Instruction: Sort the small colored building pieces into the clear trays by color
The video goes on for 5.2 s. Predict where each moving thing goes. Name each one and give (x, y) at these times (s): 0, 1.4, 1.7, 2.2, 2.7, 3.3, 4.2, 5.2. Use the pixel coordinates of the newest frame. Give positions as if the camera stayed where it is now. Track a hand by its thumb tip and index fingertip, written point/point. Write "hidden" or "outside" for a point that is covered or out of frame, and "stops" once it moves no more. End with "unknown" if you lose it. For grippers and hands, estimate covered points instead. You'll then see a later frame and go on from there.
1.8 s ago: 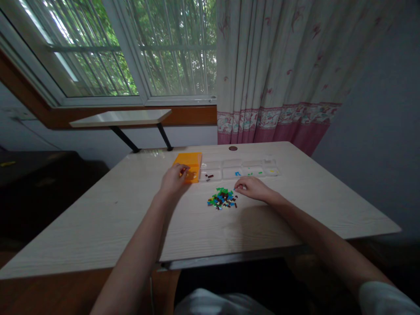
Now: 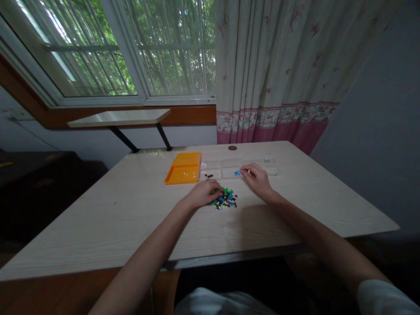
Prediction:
dark brown building piece: hidden (226, 184) (227, 184) (212, 167) (207, 167) (205, 171) (202, 177) (202, 177)
dark brown building piece: hidden hidden hidden (236, 195) (236, 195) (234, 189) (228, 183) (213, 171)
left hand: (222, 194)/(224, 193) (226, 188)/(226, 185) (225, 187)/(226, 185) (209, 170)/(210, 168) (204, 170)/(206, 168) (211, 178)/(212, 177) (225, 186)/(227, 185) (212, 173)/(212, 170)
right hand: (242, 172)/(240, 171) (229, 187)/(228, 186) (229, 187)/(229, 188) (238, 196)/(237, 196) (238, 197)/(236, 196) (234, 189)/(235, 191) (228, 184)/(228, 187) (228, 192)/(227, 192)

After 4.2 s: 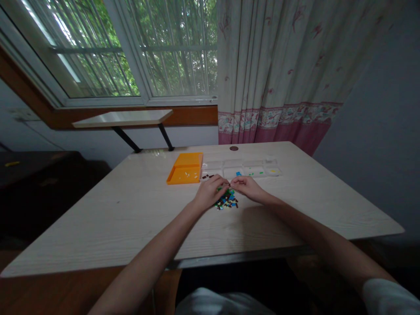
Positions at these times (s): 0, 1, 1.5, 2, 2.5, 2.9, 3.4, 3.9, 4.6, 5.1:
dark brown building piece: (230, 184) (215, 171) hidden hidden hidden hidden hidden hidden hidden hidden
dark brown building piece: hidden (229, 193) (230, 184) (230, 187) (229, 185) (229, 184) (223, 176) (214, 169) hidden hidden
dark brown building piece: hidden hidden hidden hidden hidden (238, 206) (238, 206) (237, 201) (233, 186) (229, 185)
left hand: (227, 187)/(229, 185) (214, 173)/(214, 171) (226, 187)/(227, 185) (227, 191)/(229, 189) (226, 187)/(228, 186) (227, 187)/(229, 186) (221, 178)/(222, 176) (213, 173)/(213, 171) (223, 185)/(224, 185) (227, 188)/(228, 187)
right hand: (230, 185)/(230, 188) (229, 193)/(229, 193) (231, 187)/(231, 188) (231, 189)/(230, 190) (230, 188)/(229, 188) (230, 188)/(229, 188) (236, 204)/(239, 200) (239, 203)/(238, 203) (235, 187)/(234, 188) (232, 188)/(231, 185)

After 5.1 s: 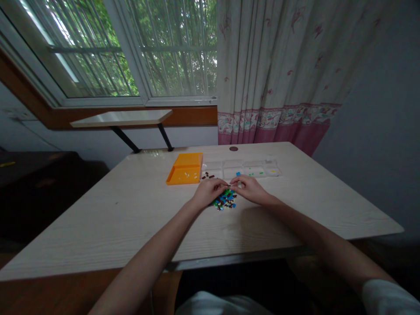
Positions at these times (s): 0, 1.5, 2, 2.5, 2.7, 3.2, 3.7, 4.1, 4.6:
dark brown building piece: (229, 185) (217, 170) hidden hidden hidden hidden hidden hidden hidden
bright green building piece: hidden (233, 189) (233, 183) (230, 185) (229, 186) (228, 188) (239, 177) (241, 176) (258, 167)
left hand: (226, 188)/(228, 187) (214, 174)/(214, 172) (218, 179)/(217, 179) (227, 188)/(227, 186) (226, 188)/(227, 186) (226, 190)/(226, 188) (216, 191)/(218, 190) stops
right hand: (232, 188)/(231, 185) (237, 190)/(233, 189) (235, 186)/(233, 184) (231, 187)/(230, 185) (230, 187)/(230, 185) (230, 190)/(230, 188) (242, 179)/(240, 177) (243, 178)/(241, 175) (260, 168)/(259, 167)

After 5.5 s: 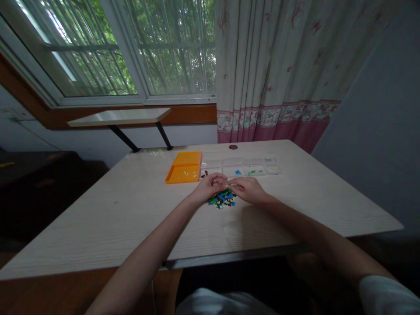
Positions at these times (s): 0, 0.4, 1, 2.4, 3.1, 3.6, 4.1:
small white building piece: (226, 181) (228, 183) (227, 182) (186, 169) hidden hidden hidden
dark brown building piece: hidden (234, 195) (234, 195) (235, 196) (232, 185) (228, 183) (221, 176)
left hand: (228, 187)/(227, 180) (227, 188)/(227, 183) (226, 185)/(226, 184) (187, 170)/(185, 170) (210, 178)/(211, 177) (226, 186)/(227, 184) (221, 179)/(221, 176)
right hand: (230, 187)/(227, 185) (231, 185)/(229, 183) (230, 184)/(228, 183) (238, 198)/(235, 197) (233, 184)/(232, 186) (228, 183)/(229, 187) (231, 188)/(228, 188)

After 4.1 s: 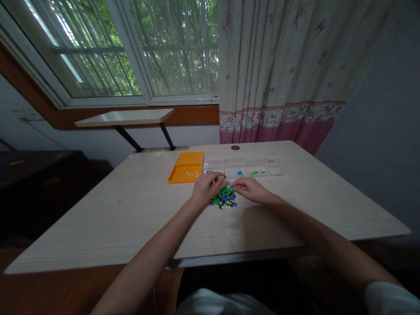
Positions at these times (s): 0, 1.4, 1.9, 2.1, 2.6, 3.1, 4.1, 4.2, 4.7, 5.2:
light blue building piece: (231, 187) (231, 184) (230, 184) (233, 180) (243, 170) stops
small green building piece: hidden hidden hidden hidden hidden hidden hidden hidden (229, 186) (240, 175)
left hand: (223, 180)/(224, 177) (228, 187)/(229, 186) (227, 188)/(228, 185) (226, 185)/(227, 183) (217, 189)/(226, 187) (218, 188)/(225, 186) (223, 184)/(222, 185) (224, 184)/(224, 185) (228, 187)/(229, 187) (220, 185)/(221, 185)
right hand: (233, 189)/(230, 189) (231, 186)/(232, 187) (232, 188)/(230, 184) (235, 182)/(233, 179) (244, 173)/(242, 169) (244, 173)/(243, 170) (236, 185)/(234, 185) (235, 186)/(233, 186) (232, 189)/(230, 188) (242, 178)/(239, 177)

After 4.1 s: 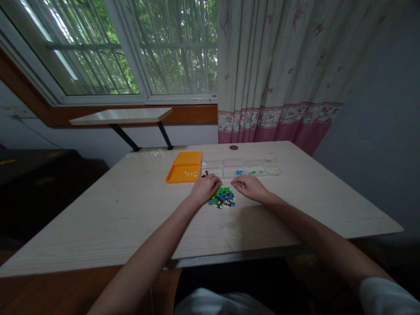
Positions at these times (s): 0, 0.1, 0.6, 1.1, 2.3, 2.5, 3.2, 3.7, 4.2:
small green building piece: hidden hidden (227, 186) (238, 175) (260, 167) hidden hidden hidden hidden
small green building piece: hidden hidden hidden hidden hidden hidden (226, 183) (228, 183) (238, 175)
right hand: (234, 185)/(232, 185) (233, 185)/(231, 186) (230, 189)/(228, 187) (240, 178)/(237, 176) (262, 166)/(261, 166) (260, 167)/(259, 166) (230, 186)/(227, 184) (233, 184)/(230, 183) (241, 177)/(237, 175)

